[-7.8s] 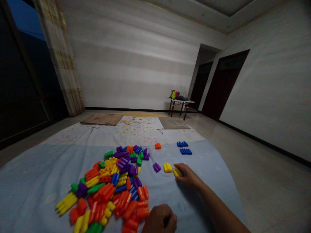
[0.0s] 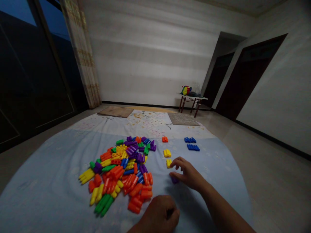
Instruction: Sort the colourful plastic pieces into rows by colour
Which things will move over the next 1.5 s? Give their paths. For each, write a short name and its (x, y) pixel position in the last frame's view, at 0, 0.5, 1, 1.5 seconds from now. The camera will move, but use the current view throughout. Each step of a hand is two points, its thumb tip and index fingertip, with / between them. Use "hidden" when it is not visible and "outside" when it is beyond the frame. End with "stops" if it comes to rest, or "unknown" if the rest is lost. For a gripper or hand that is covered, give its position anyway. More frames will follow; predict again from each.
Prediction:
purple plastic piece: (143, 169) (159, 166) (175, 163) (181, 177)
left hand: (176, 213)/(173, 223) (177, 228)/outside (178, 224)/(173, 231) (177, 223)/(173, 228)
right hand: (171, 176)/(170, 170) (140, 173)/(143, 168) (173, 166)/(174, 160) (181, 174)/(181, 170)

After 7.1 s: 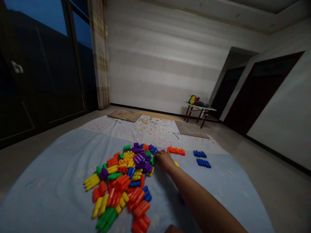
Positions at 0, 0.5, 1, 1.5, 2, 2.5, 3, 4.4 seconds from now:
green plastic piece: hidden hidden (169, 171) (178, 191) (173, 194) (167, 191) (185, 178) (209, 176)
green plastic piece: hidden hidden (160, 175) (166, 192) (174, 210) outside outside outside
right hand: (159, 160)/(153, 157) (156, 164)/(148, 161) (168, 177)/(169, 173) (177, 194)/(176, 187) (178, 201)/(171, 190) (167, 197)/(165, 184) (188, 184)/(179, 171) (199, 190)/(194, 176)

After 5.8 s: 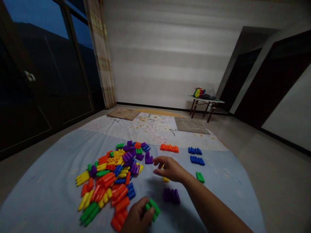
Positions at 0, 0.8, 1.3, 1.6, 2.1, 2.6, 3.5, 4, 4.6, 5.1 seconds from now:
green plastic piece: (153, 208) (197, 177) (211, 179) (210, 179) (205, 178) stops
blue plastic piece: (131, 191) (131, 191) (131, 191) (131, 191) (131, 191) (131, 194) (140, 184) (142, 179) stops
orange plastic piece: (119, 221) (119, 221) (119, 221) (119, 221) (119, 221) (119, 221) (117, 225) (131, 208) stops
orange plastic piece: hidden hidden hidden hidden (105, 215) (105, 215) (105, 215) (105, 215) (105, 215) (125, 196)
left hand: (157, 211)/(152, 218) (158, 211)/(162, 213) (159, 214)/(160, 224) unknown
right hand: (155, 170)/(153, 162) (195, 185)/(193, 171) (212, 186)/(208, 173) (211, 189)/(206, 171) (204, 184)/(198, 172) (132, 213)/(125, 199) outside (148, 184)/(142, 177) (142, 188)/(141, 175) (142, 189)/(141, 172)

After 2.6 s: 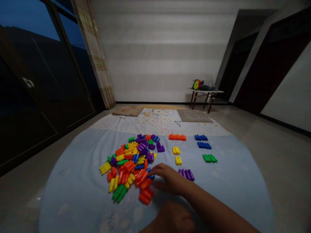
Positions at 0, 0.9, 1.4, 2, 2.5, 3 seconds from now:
blue plastic piece: (151, 173) (157, 165) (157, 161) (159, 162) (158, 161) (171, 157)
orange plastic piece: (145, 197) (143, 196) (153, 183) stops
orange plastic piece: (141, 177) (141, 177) (141, 177) (141, 177) (152, 167) (153, 166)
left hand: outside (110, 161)/(111, 158) (124, 162)/(121, 156) (113, 158)/(116, 157) (140, 162)/(141, 157) (154, 169)/(151, 160)
right hand: (155, 186)/(147, 176) (141, 213)/(135, 203) (163, 164)/(157, 160) (158, 169)/(155, 159) (159, 168)/(156, 155) (173, 164)/(172, 151)

